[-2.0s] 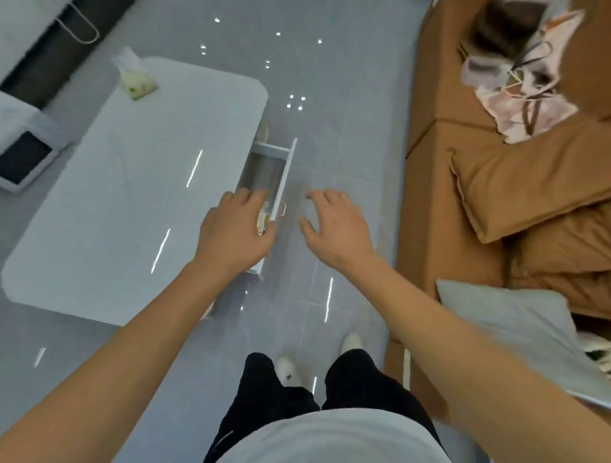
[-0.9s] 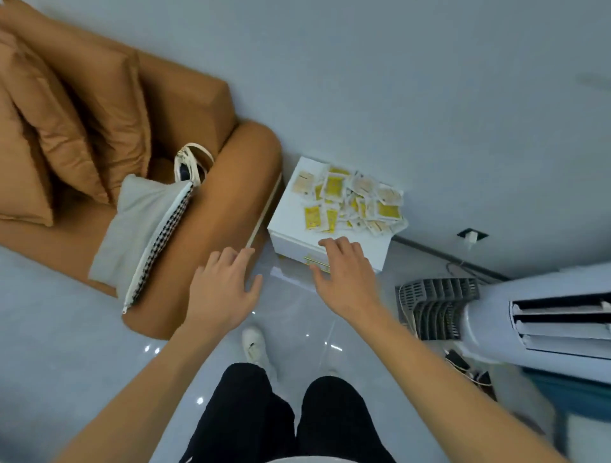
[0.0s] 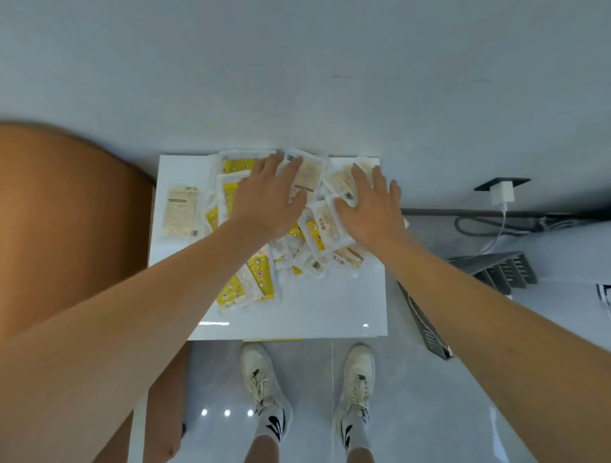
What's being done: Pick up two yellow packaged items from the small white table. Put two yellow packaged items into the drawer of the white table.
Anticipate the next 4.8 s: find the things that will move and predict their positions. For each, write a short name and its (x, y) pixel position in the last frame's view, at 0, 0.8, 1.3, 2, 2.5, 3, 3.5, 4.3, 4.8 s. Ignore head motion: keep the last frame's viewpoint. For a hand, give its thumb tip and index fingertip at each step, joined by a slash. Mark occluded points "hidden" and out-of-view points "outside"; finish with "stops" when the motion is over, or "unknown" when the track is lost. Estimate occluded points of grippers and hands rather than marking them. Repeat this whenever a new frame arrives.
yellow sachet with beige printed back: (307, 174) (301, 192) (296, 190) outside hidden hidden outside outside outside
yellow sachet with beige printed back: (346, 179) (338, 186) (342, 186) (81, 340) hidden hidden outside outside outside
left hand: (303, 188)/(297, 155) (307, 212)/(293, 161) (305, 207)/(279, 173) outside unknown
right hand: (339, 197)/(356, 167) (341, 211)/(357, 162) (338, 198)/(345, 179) (90, 365)/(76, 325) unknown

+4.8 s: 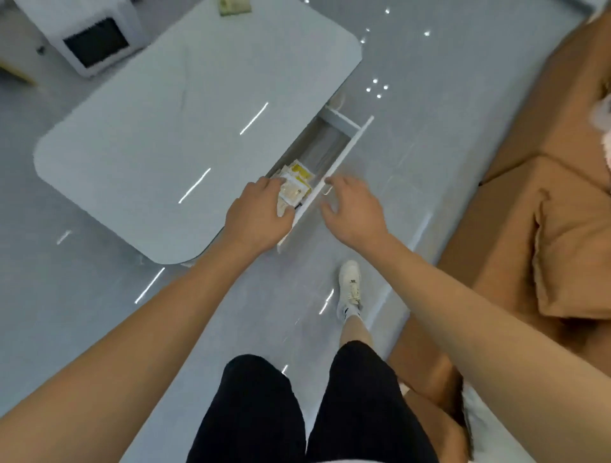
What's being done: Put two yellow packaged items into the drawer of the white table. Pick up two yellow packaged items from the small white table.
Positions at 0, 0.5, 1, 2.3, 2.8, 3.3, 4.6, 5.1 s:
left hand: (288, 207)/(284, 183) outside/(533, 420) outside outside outside outside outside outside
right hand: (324, 200)/(329, 182) outside outside outside outside outside outside outside

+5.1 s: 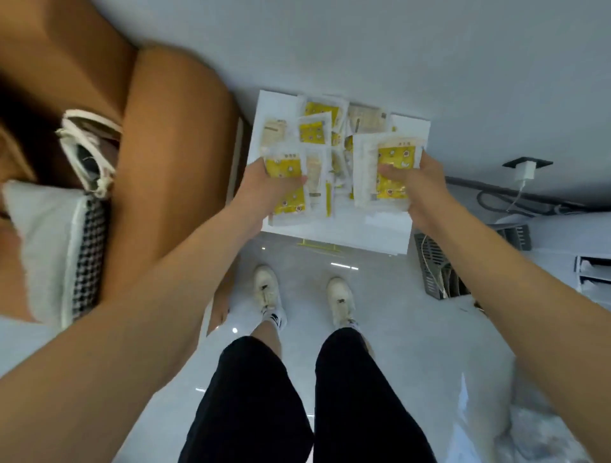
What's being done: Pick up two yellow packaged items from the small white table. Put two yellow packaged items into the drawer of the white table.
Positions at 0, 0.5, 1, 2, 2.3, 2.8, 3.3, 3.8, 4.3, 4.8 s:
small stack of yellow sachets: (291, 183) outside outside outside outside outside hidden hidden hidden hidden
small stack of yellow sachets: (390, 171) (42, 382) outside outside outside outside hidden hidden hidden hidden
left hand: (306, 182)/(298, 166) outside outside outside outside outside outside outside (272, 224)/(257, 196) (312, 196)/(272, 195)
right hand: (376, 169)/(390, 158) (23, 378)/(7, 354) outside outside outside outside outside outside (363, 242)/(371, 209) (369, 169)/(409, 185)

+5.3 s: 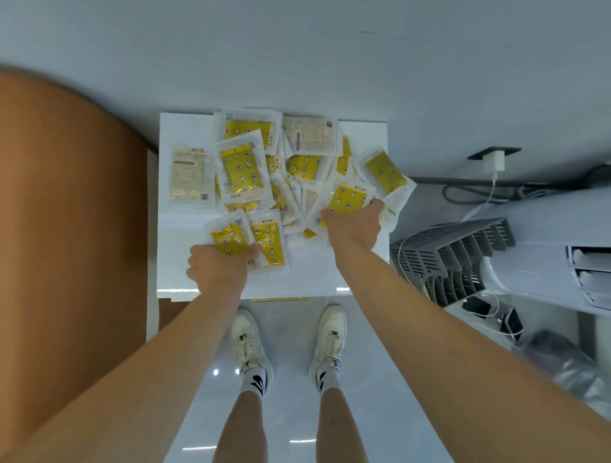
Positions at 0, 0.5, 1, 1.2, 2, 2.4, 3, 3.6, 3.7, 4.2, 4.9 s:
small stack of yellow sachets: (231, 239) (219, 245) (251, 243) (257, 240) (253, 252) (249, 259) outside hidden hidden outside outside
small stack of yellow sachets: (347, 200) (341, 222) (395, 172) (380, 168) (365, 183) (358, 213) (172, 431) hidden hidden outside outside
left hand: (261, 243)/(213, 253) (247, 251)/(215, 269) (257, 250)/(248, 244) (277, 251)/(244, 245) (274, 260)/(249, 266) (274, 267)/(256, 261) outside unknown
right hand: (323, 208)/(363, 202) (334, 232)/(340, 222) (388, 175)/(390, 174) (373, 172)/(376, 173) (361, 186)/(365, 187) (353, 221)/(363, 208) outside/(150, 408) unknown

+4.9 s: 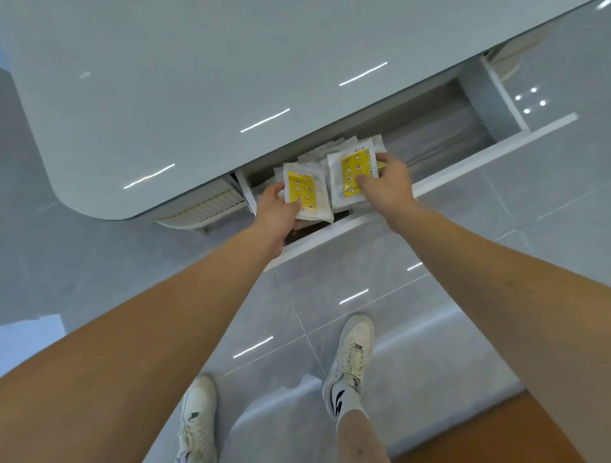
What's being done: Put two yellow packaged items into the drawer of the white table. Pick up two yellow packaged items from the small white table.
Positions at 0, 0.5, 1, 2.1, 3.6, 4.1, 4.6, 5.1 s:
small stack of yellow sachets: (305, 192) (320, 203) stops
small stack of yellow sachets: (354, 173) (367, 177) stops
left hand: (299, 204)/(288, 188) (257, 210)/(260, 165) unknown
right hand: (356, 176)/(367, 161) (378, 211)/(390, 179) unknown

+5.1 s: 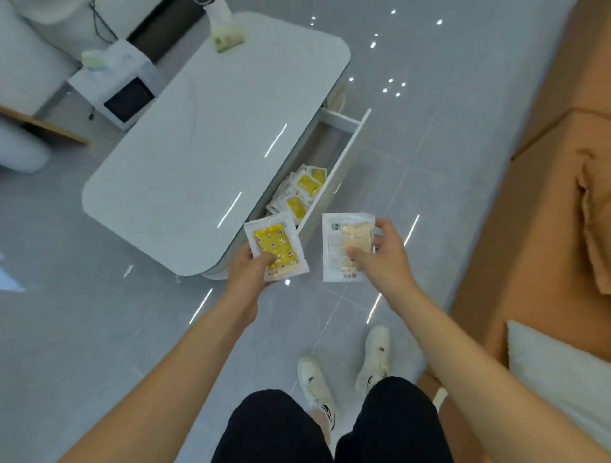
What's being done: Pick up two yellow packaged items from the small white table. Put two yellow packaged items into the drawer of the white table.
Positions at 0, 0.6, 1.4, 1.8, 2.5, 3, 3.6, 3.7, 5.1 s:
yellow patterned sachet: (276, 247) (278, 205) (289, 233) (311, 286) hidden hidden hidden hidden hidden
yellow sachet with beige printed back: (348, 246) (298, 187) (299, 189) (299, 189) hidden hidden hidden hidden hidden
left hand: (274, 260)/(275, 244) (280, 213)/(276, 208) (262, 187)/(257, 167) (468, 351)/(468, 290) unknown
right hand: (350, 251)/(363, 226) (301, 186)/(298, 172) (319, 176)/(324, 163) (563, 423)/(584, 389) unknown

